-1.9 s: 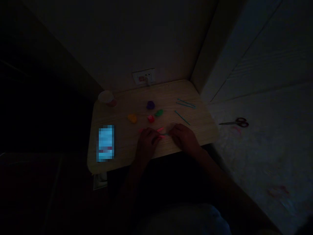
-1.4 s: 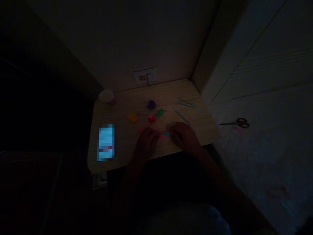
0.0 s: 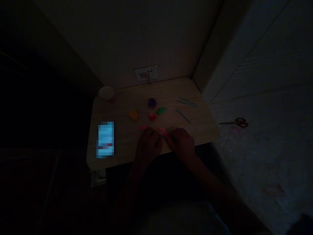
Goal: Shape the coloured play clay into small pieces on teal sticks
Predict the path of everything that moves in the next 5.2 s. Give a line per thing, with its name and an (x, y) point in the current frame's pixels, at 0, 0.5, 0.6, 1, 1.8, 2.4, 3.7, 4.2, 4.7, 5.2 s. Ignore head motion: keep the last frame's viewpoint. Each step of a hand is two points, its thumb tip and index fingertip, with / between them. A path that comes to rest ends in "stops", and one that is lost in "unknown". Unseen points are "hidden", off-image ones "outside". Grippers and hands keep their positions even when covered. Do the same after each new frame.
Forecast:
teal sculpting tool: (164, 136) (163, 137) (163, 137) (163, 137) (163, 137) (168, 135) (164, 126) (174, 130) (169, 134) (170, 134)
right hand: (167, 135)/(168, 138) (166, 136)/(167, 139) (167, 135)/(168, 139) (166, 136)/(167, 139) (167, 136)/(167, 139) (172, 133)/(173, 137) (161, 128)/(161, 126) (169, 131)/(166, 129) (169, 134)/(163, 132) (168, 134)/(165, 132)

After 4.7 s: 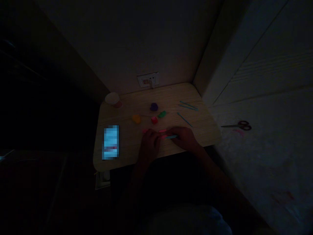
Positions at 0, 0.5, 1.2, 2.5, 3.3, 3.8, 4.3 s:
teal sculpting tool: (172, 137) (172, 137) (166, 135) (167, 138) (168, 139) (171, 134) (170, 136)
right hand: (171, 137)/(166, 135) (170, 137)/(167, 135) (170, 135)/(170, 136) (172, 139)/(173, 142) (171, 139)/(173, 143) (176, 134)/(177, 138) (174, 136)/(175, 140)

